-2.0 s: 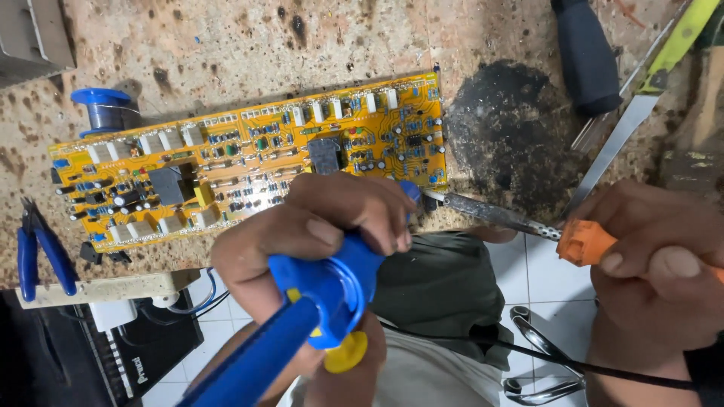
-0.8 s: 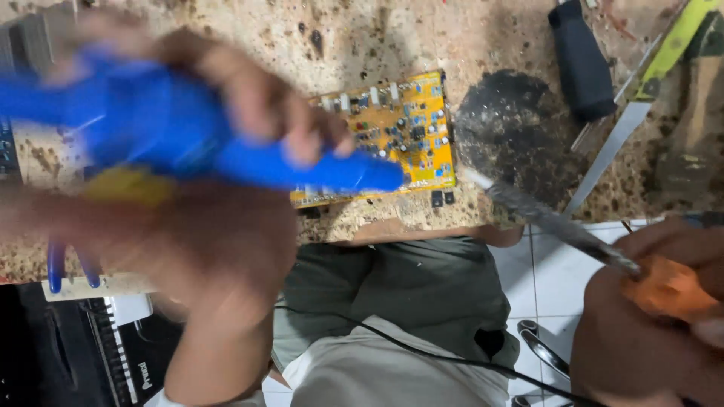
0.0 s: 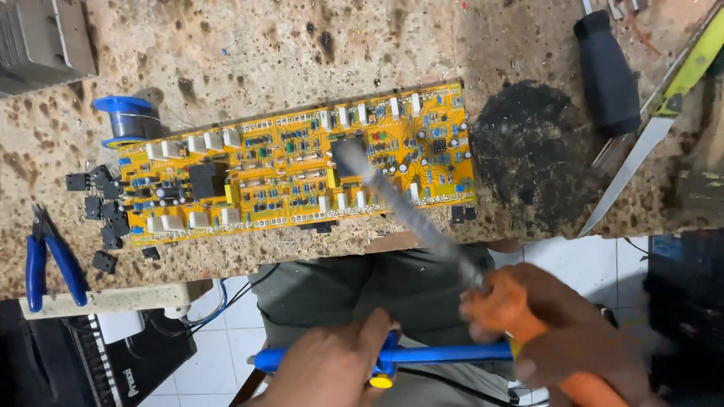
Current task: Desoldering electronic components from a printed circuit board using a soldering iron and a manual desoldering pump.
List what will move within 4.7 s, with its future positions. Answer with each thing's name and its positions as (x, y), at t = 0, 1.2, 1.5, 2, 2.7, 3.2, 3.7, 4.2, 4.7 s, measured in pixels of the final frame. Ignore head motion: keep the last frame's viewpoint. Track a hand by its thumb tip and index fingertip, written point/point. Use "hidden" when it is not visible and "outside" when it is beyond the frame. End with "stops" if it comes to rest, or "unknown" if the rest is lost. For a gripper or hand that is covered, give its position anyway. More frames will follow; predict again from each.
blue and yellow desoldering pump: (387, 355) (383, 387) outside outside (114, 404) outside outside (366, 331) (401, 343)
orange-handled soldering iron: (498, 300) (632, 298) (580, 328) (527, 357) outside outside outside (646, 345) (623, 318)
left hand: (382, 393)/(390, 328) (374, 384)/(375, 378) (443, 406)/(438, 400) (379, 381)/(377, 398) (55, 372)/(110, 388) (32, 403)/(98, 406) outside/(130, 400) (388, 345)/(369, 297) (393, 371)/(396, 323)
right hand: (514, 347)/(493, 336) (583, 366)/(559, 353) (543, 353)/(522, 321) unknown

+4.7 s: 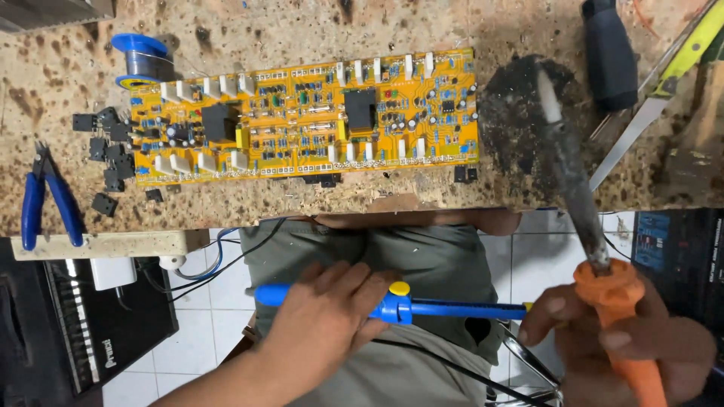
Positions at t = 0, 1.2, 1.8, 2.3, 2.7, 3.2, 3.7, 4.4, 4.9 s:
blue and yellow desoldering pump: (394, 305) (416, 286) (421, 257) (425, 257) (426, 257) (427, 257) (278, 196) (390, 31) outside
orange-handled soldering iron: (608, 283) (654, 269) (621, 238) (610, 234) (610, 232) (600, 233) (594, 223) stops
left hand: (384, 333)/(391, 285) (363, 266)/(429, 214) (397, 221)/(423, 190) (399, 220)/(422, 189) (403, 219)/(422, 190) (396, 222)/(423, 191) (281, 161)/(305, 135) (441, 21)/outside outside
right hand: (604, 335)/(566, 296) (647, 256)/(685, 290) (679, 256)/(652, 257) (673, 255)/(636, 253) (672, 250)/(638, 252) (669, 231)/(636, 251) (672, 225)/(627, 241) (678, 228)/(632, 236) (677, 233)/(640, 233)

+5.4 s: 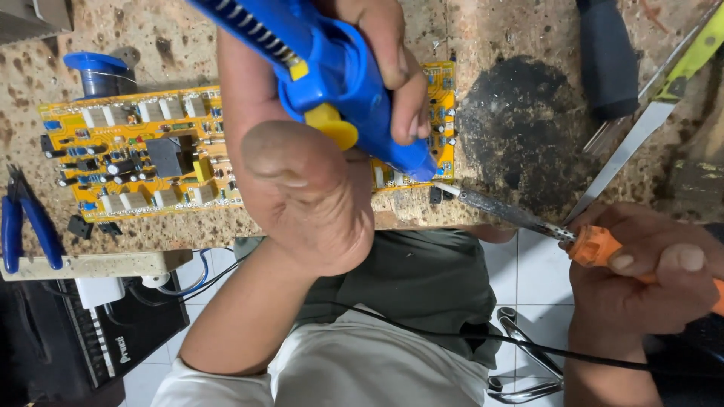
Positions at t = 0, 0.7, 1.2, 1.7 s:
blue and yellow desoldering pump: (328, 79) (354, 89) (206, 107) (193, 305)
orange-handled soldering iron: (588, 244) (587, 244) (596, 244) (665, 238)
left hand: (297, 146)/(359, 32) (339, 129)/(358, 22) (173, 158)/(223, 52) (160, 323)/(202, 277)
right hand: (681, 257)/(628, 262) (679, 261)/(632, 262) (685, 265)/(629, 263) (709, 256)/(666, 272)

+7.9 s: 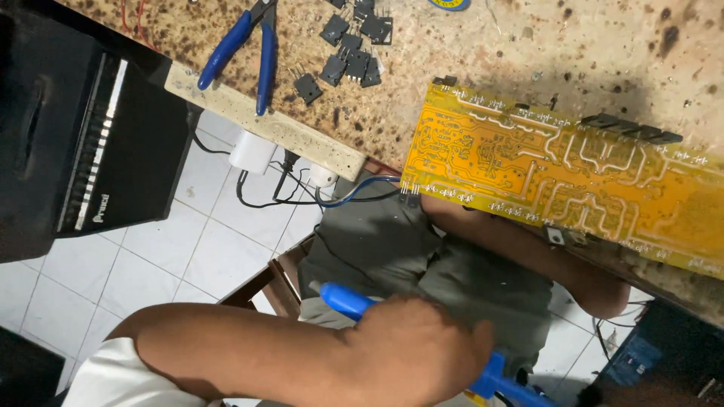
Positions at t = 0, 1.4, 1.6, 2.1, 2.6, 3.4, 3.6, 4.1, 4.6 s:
blue and yellow desoldering pump: (481, 371) (370, 199) (372, 199) (370, 194) (351, 164) (273, 100) (297, 100) (347, 119) (390, 246)
orange-handled soldering iron: hidden (533, 334) (531, 331) (522, 322) (526, 313) (530, 303) (529, 302) (528, 303) hidden
left hand: (470, 350)/(464, 340) (403, 200)/(391, 186) (404, 201)/(393, 187) (403, 194)/(391, 184) (405, 176)/(377, 146) (187, 167)/(289, 34) (223, 158)/(312, 44) (313, 166)/(338, 83) (408, 296)/(408, 246)

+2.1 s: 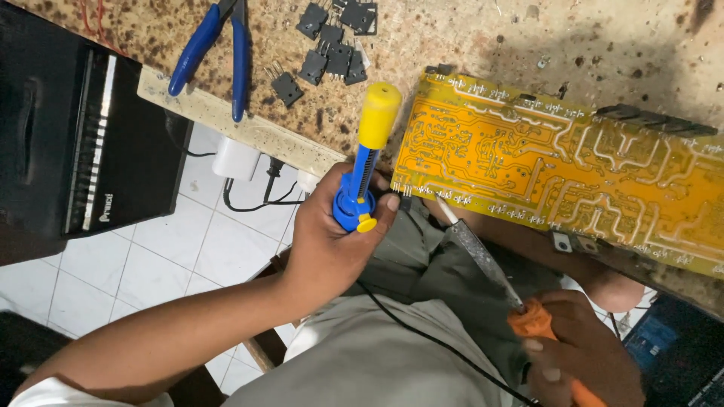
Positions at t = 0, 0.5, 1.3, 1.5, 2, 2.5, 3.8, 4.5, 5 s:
blue and yellow desoldering pump: (356, 200) (327, 176) (200, 130) (232, 126) (278, 159) (369, 273) (338, 234) (346, 205) (346, 201)
orange-handled soldering iron: (528, 319) (531, 310) (533, 312) (532, 311) (531, 311) hidden (529, 343) (492, 322) (475, 322)
left hand: (392, 200)/(378, 189) (387, 188)/(355, 153) (99, 219)/(209, 47) (143, 205)/(244, 55) (227, 231)/(270, 110) (390, 326)/(388, 274) (375, 234)/(365, 216) (384, 200)/(383, 180) (383, 197)/(382, 177)
right hand: (530, 347)/(540, 342) (537, 331)/(521, 310) (566, 354)/(540, 336) (566, 355)/(541, 340) (566, 359)/(542, 333) (687, 353)/(653, 327) (527, 380)/(519, 348) (488, 356)/(481, 339) (483, 356)/(461, 344)

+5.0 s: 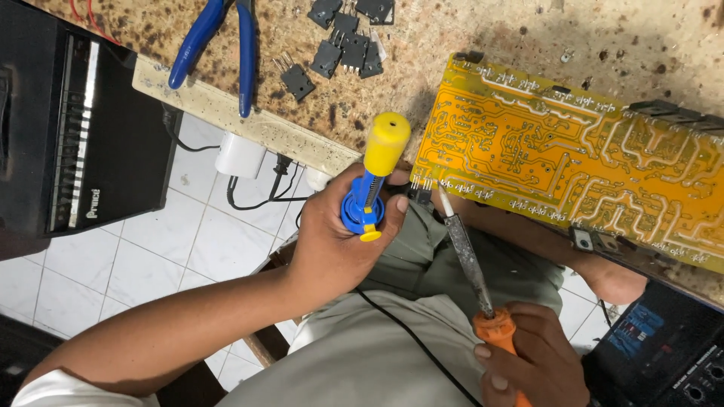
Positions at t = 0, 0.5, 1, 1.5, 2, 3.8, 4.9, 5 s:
blue and yellow desoldering pump: (364, 203) (315, 178) (124, 146) (277, 68) (279, 70) (467, 355) (507, 382) (514, 390)
orange-handled soldering iron: (493, 324) (495, 326) (513, 325) (572, 315) (592, 303) (677, 358) hidden hidden
left hand: (403, 200)/(402, 177) (386, 196)/(357, 147) unknown
right hand: (502, 359)/(479, 347) (488, 358)/(484, 345) (522, 378)/(511, 351) (617, 373)/(569, 371) (649, 366)/(607, 371) (603, 367)/(572, 383) (596, 338)/(575, 325) (622, 334)/(601, 317)

